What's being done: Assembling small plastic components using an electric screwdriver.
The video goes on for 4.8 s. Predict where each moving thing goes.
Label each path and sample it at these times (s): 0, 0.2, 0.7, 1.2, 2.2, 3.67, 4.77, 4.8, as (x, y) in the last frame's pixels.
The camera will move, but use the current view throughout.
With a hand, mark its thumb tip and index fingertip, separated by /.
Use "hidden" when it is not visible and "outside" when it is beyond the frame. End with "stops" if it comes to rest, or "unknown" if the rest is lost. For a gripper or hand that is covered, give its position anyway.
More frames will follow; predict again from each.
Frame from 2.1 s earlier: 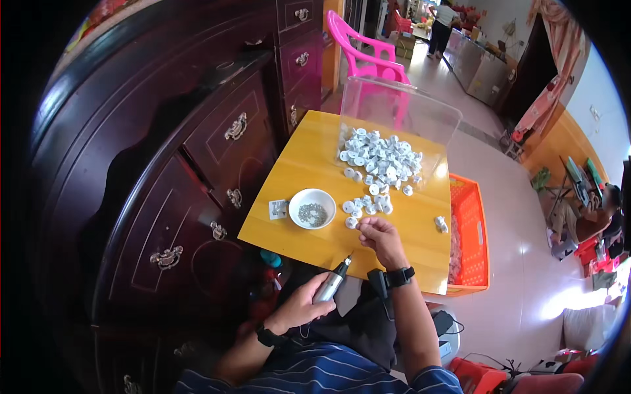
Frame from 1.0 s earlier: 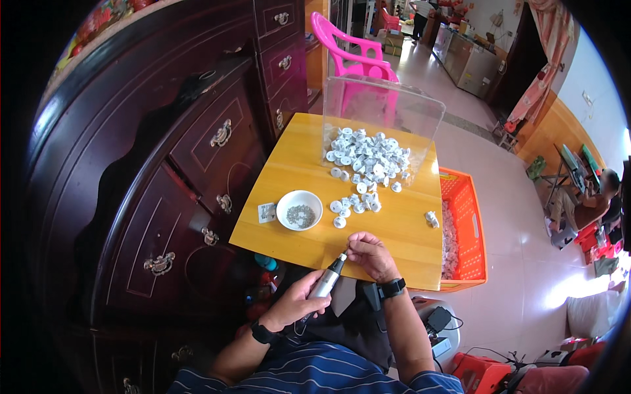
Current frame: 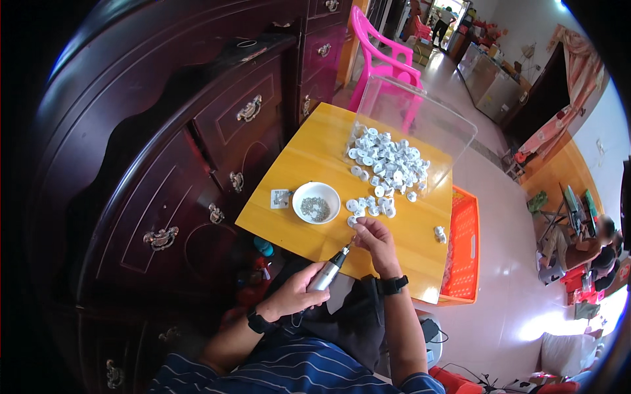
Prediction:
round white plastic component: (352, 222) (355, 221) (363, 227) (366, 235) (359, 241) (356, 243) (444, 241) (444, 241)
right hand: (359, 229)/(356, 223) (355, 222)/(356, 215) (366, 227)/(363, 222) (365, 235)/(363, 229) (357, 240)/(357, 234) (353, 245)/(355, 238) (364, 214)/(366, 209) (352, 210)/(353, 208)

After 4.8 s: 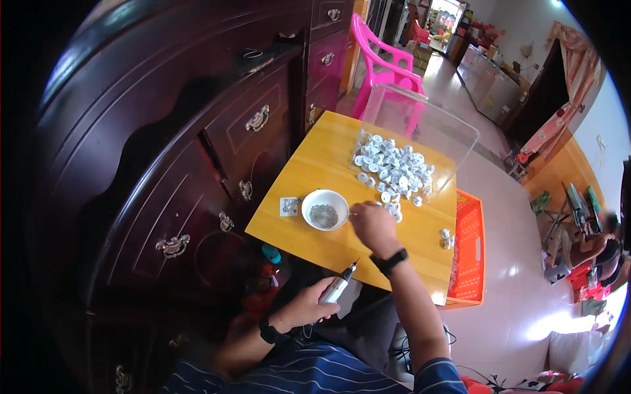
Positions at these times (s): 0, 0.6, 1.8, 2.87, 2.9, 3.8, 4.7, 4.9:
silver electric screwdriver: (337, 287) (326, 284) (343, 283) (351, 290) (351, 290) (340, 277) (347, 276) (347, 277)
round white plastic component: (394, 217) (394, 217) (394, 217) (394, 217) (394, 217) (395, 216) (375, 244) (373, 245)
left hand: (339, 309)/(342, 284) (328, 305)/(330, 280) (345, 304)/(346, 276) (348, 310)/(356, 286) (348, 309)/(356, 285) (340, 301)/(344, 273) (347, 300)/(349, 268) (349, 298)/(351, 268)
right hand: (355, 217)/(356, 214) (323, 214)/(323, 210) (370, 246)/(369, 244) (379, 262)/(376, 255) (378, 261)/(376, 255) (391, 217)/(395, 211) (371, 246)/(373, 240) (370, 246)/(372, 241)

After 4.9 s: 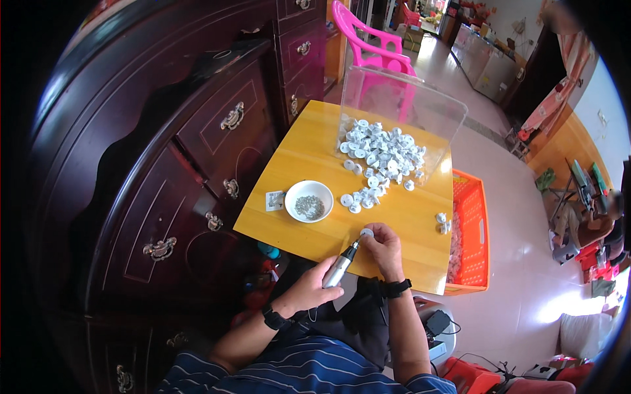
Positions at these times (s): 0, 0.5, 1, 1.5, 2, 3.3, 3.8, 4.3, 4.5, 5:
silver electric screwdriver: (339, 268) (339, 268) (338, 268) (337, 268) (338, 267) (321, 279) (317, 277) (312, 275) (314, 276) (325, 279)
round white plastic component: (366, 233) (365, 234) (364, 236) (363, 237) (364, 236) (432, 229) stops
left hand: (341, 290)/(343, 258) (340, 290)/(342, 258) (340, 289)/(342, 260) (338, 288)/(342, 264) (340, 288)/(344, 263) (324, 298)/(327, 273) (320, 298)/(322, 271) (317, 297)/(317, 269) (318, 299)/(318, 270) (327, 302)/(329, 273)
right hand: (364, 235)/(365, 229) (362, 235)/(364, 231) (362, 237)/(364, 231) (361, 240)/(362, 234) (361, 238)/(363, 233) (306, 207)/(309, 205) (300, 204)/(304, 203) (298, 203)/(302, 202) (298, 201)/(300, 199) (365, 218)/(365, 217)

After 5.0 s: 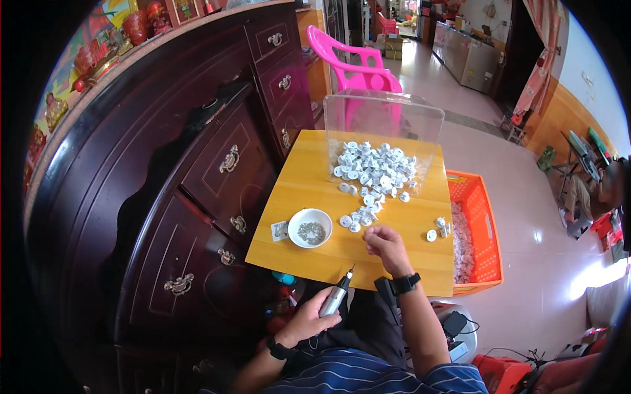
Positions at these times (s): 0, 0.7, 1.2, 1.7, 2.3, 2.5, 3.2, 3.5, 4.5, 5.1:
silver electric screwdriver: (335, 297) (353, 290) (353, 285) (348, 284) (350, 286) (350, 285) (344, 279) (342, 279) (350, 279) (352, 279)
round white plastic component: hidden hidden hidden hidden (376, 207) (376, 207) (379, 218) (377, 216) (385, 234) (382, 240)
left hand: (339, 318)/(339, 291) (359, 312)/(355, 283) (357, 308)/(358, 278) (350, 308)/(351, 276) (352, 310)/(355, 280) (351, 306)/(351, 276) (347, 301)/(346, 271) (346, 301)/(345, 271) (354, 301)/(353, 273) (356, 299)/(354, 271)
right hand: (366, 235)/(366, 234) (378, 246)/(375, 242) (377, 247)/(375, 245) (373, 246)/(369, 244) (376, 249)/(372, 245) (374, 248)/(370, 243) (373, 221)/(378, 215) (378, 222)/(375, 216) (381, 234)/(385, 229) (379, 240)/(378, 233)

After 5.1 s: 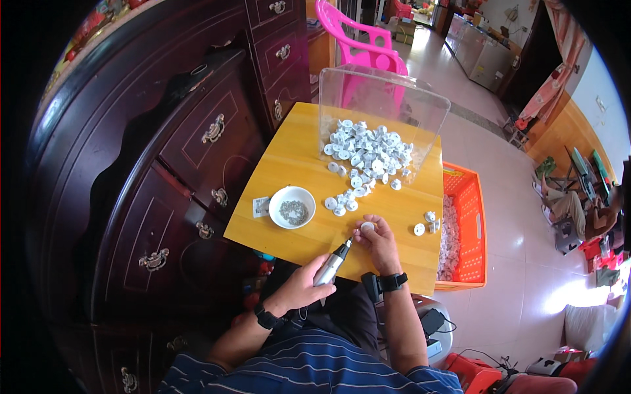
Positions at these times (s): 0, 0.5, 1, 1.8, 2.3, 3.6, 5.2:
silver electric screwdriver: (331, 266) (333, 264) (333, 264) (332, 265) (332, 265) (330, 271) (317, 280)
round white plastic component: (367, 228) (361, 231) (361, 232) (360, 232) (359, 234) (371, 234) (431, 238)
left hand: (333, 288)/(334, 257) (336, 286)/(335, 258) (336, 286)/(336, 258) (335, 286)/(334, 259) (333, 285)/(336, 259) (333, 289)/(338, 267) (321, 298)/(319, 274)
right hand: (364, 227)/(364, 219) (357, 231)/(355, 224) (357, 231)/(355, 225) (356, 233)/(354, 225) (356, 234)/(353, 226) (370, 234)/(367, 226) (288, 210)/(297, 209)

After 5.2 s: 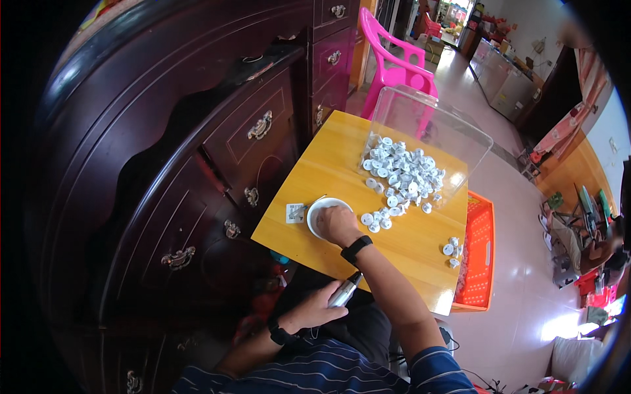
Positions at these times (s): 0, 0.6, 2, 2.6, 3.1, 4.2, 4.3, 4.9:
silver electric screwdriver: (344, 293) (343, 288) (347, 281) (339, 278) (344, 278) stops
round white plastic component: (375, 227) (375, 227) (375, 227) (376, 225) (390, 238) (376, 248) stops
left hand: (347, 310)/(346, 286) (345, 307)/(348, 281) (346, 302)/(346, 272) (342, 297)/(341, 268) (346, 299)/(345, 269) stops
right hand: (318, 219)/(326, 219) (353, 217)/(354, 212) (374, 248)/(372, 243) (372, 227)/(376, 218) (399, 235)/(391, 230) (373, 248)/(373, 241) stops

